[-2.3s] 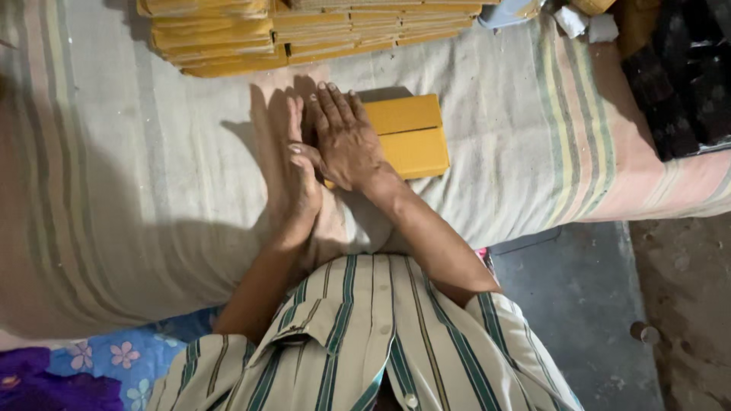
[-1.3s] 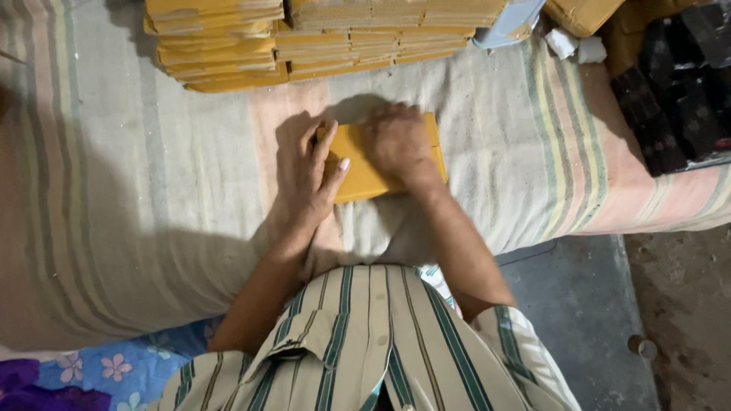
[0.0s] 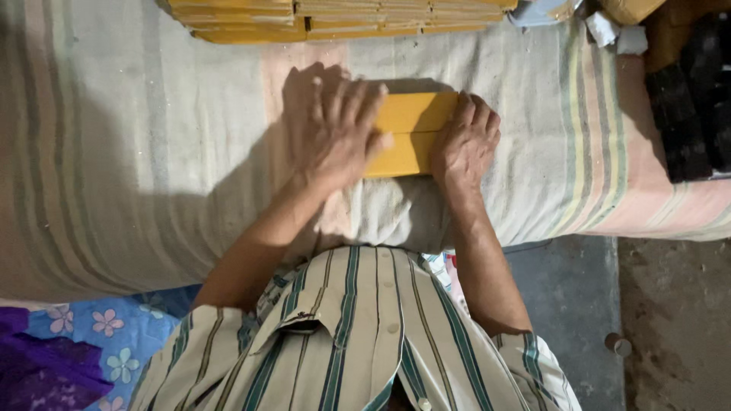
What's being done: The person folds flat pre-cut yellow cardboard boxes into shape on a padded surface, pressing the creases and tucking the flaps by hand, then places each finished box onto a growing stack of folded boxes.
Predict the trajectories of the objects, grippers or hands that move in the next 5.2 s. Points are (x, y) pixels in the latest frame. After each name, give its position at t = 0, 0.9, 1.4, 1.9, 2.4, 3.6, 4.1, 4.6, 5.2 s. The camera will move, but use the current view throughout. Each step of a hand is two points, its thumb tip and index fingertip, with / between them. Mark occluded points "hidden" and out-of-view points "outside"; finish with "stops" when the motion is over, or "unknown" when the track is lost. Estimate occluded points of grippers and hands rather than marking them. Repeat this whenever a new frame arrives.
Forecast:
small folded yellow cardboard box: (402, 135) (296, 64) (286, 39) (305, 20) outside outside outside (430, 70) (402, 59)
left hand: (391, 139)/(377, 88) (287, 114)/(273, 46) (245, 72)/(249, 22) (281, 67)/(273, 1) (284, 31)/outside outside outside (392, 30)/(387, 21) (362, 82)/(341, 43)
right hand: (451, 117)/(465, 89) (300, 110)/(328, 36) (311, 83)/(331, 9) (313, 67)/outside (324, 53)/outside outside outside (473, 43)/(481, 27) (453, 44)/(460, 19)

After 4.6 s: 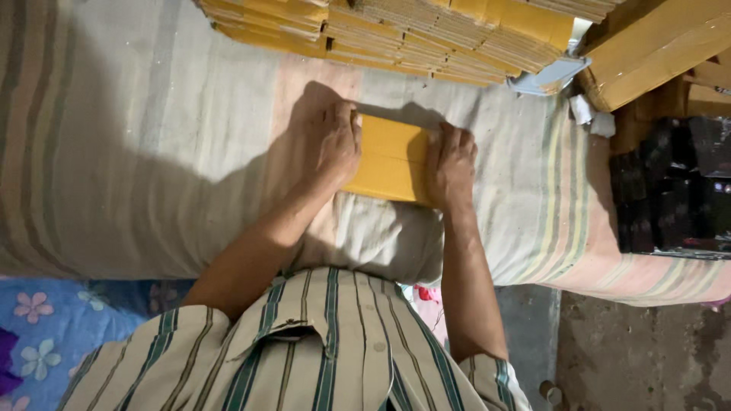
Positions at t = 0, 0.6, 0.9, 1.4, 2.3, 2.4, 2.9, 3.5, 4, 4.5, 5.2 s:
small folded yellow cardboard box: (394, 160) (364, 156) (349, 152) (325, 148) (299, 218) (310, 223) (345, 229) (375, 236) (396, 212) (414, 201) (419, 198)
left hand: (359, 120)/(356, 110) (321, 181)/(304, 140) (339, 212)/(339, 149) (304, 199)/(326, 110) (281, 261)/(285, 176) (293, 272)/(295, 184) (332, 202)/(324, 191) (351, 182)/(351, 176) (362, 260)/(370, 197) (380, 245)/(372, 179) (392, 240)/(359, 178)
right hand: (436, 142)/(445, 126) (416, 143)/(425, 120) (395, 143)/(404, 118) (298, 186)/(335, 110) (285, 259)/(296, 181) (300, 269)/(324, 189) (340, 193)/(348, 182) (379, 248)/(419, 207) (378, 222)/(399, 176) (412, 236)/(468, 188) (387, 155)/(397, 149)

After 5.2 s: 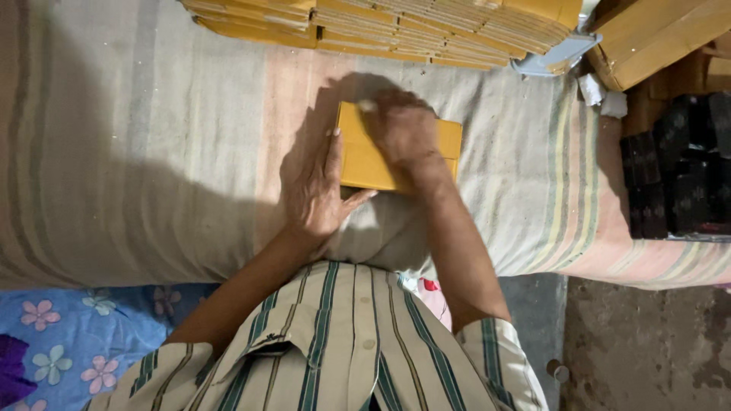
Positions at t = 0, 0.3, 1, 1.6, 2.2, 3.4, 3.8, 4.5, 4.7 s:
small folded yellow cardboard box: (397, 150) (395, 144) (347, 120) (327, 98) (301, 71) (327, 36) (340, 35) (389, 87) (396, 106)
left hand: (372, 193)/(334, 128) (368, 188)/(330, 120) (322, 166)/(271, 95) (293, 146)/(267, 74) (320, 73)/(316, 24) (294, 46)/(281, 2) (295, 42)/(287, 0) (357, 103)/(324, 58) (363, 121)/(333, 80)
right hand: (363, 106)/(375, 102) (420, 115)/(437, 107) (369, 89)/(385, 85) (296, 152)/(303, 65) (310, 133)/(373, 56) (309, 98)/(344, 14) (314, 93)/(338, 2) (339, 66)/(356, 33) (400, 79)/(418, 50)

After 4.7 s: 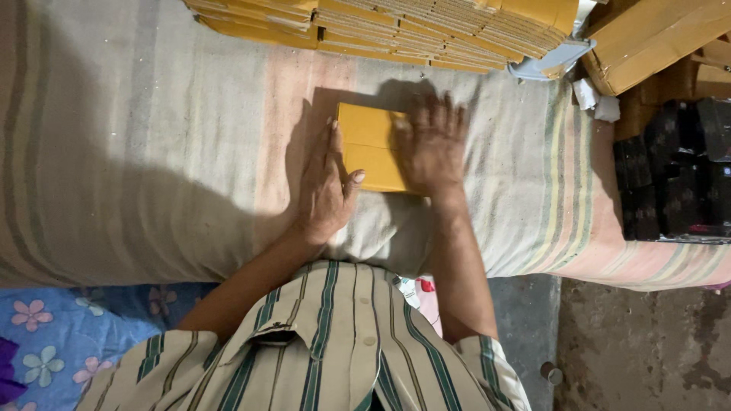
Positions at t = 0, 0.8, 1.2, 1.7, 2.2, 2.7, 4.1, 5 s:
small folded yellow cardboard box: (395, 150) (420, 180) (418, 179) (406, 181) (381, 155) (366, 139) (339, 96) (365, 111)
left hand: (362, 169)/(332, 125) (382, 208)/(358, 157) (379, 203)/(352, 160) (366, 189)/(364, 156) (368, 216)/(383, 140) (322, 82)/(328, 53) (326, 88)/(321, 44) (362, 91)/(342, 71)
right hand: (399, 123)/(417, 92) (439, 152)/(467, 119) (357, 155)/(374, 125) (436, 161)/(461, 130) (368, 200)/(398, 131) (359, 189)/(411, 121) (323, 130)/(369, 64) (382, 100)/(415, 77)

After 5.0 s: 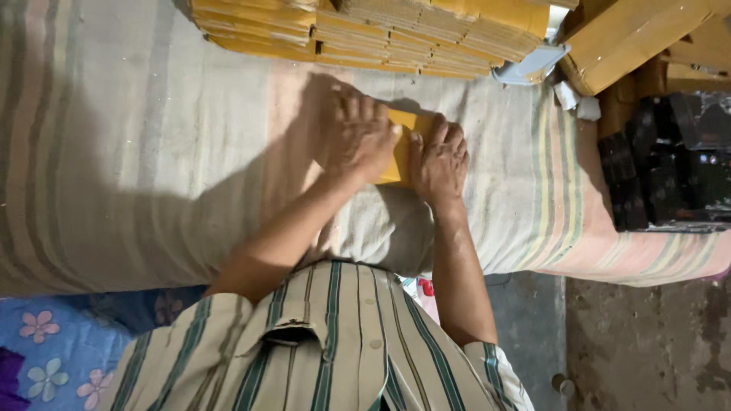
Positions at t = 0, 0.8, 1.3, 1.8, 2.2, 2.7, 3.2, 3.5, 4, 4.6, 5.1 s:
small folded yellow cardboard box: (397, 147) (381, 133) (378, 149) (380, 152) (380, 147) (391, 149) (403, 154) (410, 156) (418, 161) (423, 170) (423, 177)
left hand: (396, 130)/(376, 113) (374, 99)/(370, 87) (363, 108)/(352, 110) (369, 113)/(361, 108) (364, 123)/(348, 87) (357, 129)/(350, 93) (383, 129)/(360, 112) (367, 117)/(357, 111) (368, 127)/(363, 104) (405, 151)/(376, 122) (390, 147)/(378, 128)
right hand: (415, 138)/(443, 117) (404, 120)/(422, 96) (378, 119)/(386, 119) (382, 117)/(391, 113) (390, 128)/(421, 106) (416, 132)/(435, 109) (407, 136)/(445, 117) (446, 133)/(461, 121) (462, 137)/(489, 112) (435, 155)/(497, 130) (448, 161)/(493, 135)

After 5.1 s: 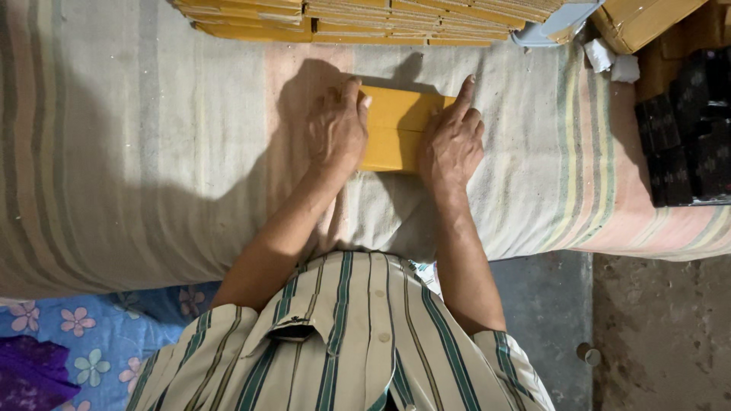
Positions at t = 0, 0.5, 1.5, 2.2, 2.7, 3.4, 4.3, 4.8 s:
small folded yellow cardboard box: (404, 130) (404, 146) (400, 166) (405, 171) (401, 168) (392, 145) (369, 149) (359, 152)
left hand: (368, 100)/(355, 80) (387, 126)/(350, 96) (383, 146)/(348, 114) (365, 142)/(354, 122) (383, 149)/(347, 120) (364, 137)/(319, 106) (319, 225)/(325, 146) (310, 202)/(306, 150)
right hand: (428, 111)/(475, 78) (415, 126)/(465, 98) (409, 151)/(455, 122) (433, 153)/(457, 127) (403, 154)/(453, 123) (427, 142)/(461, 123) (441, 204)/(431, 160) (290, 140)/(314, 98)

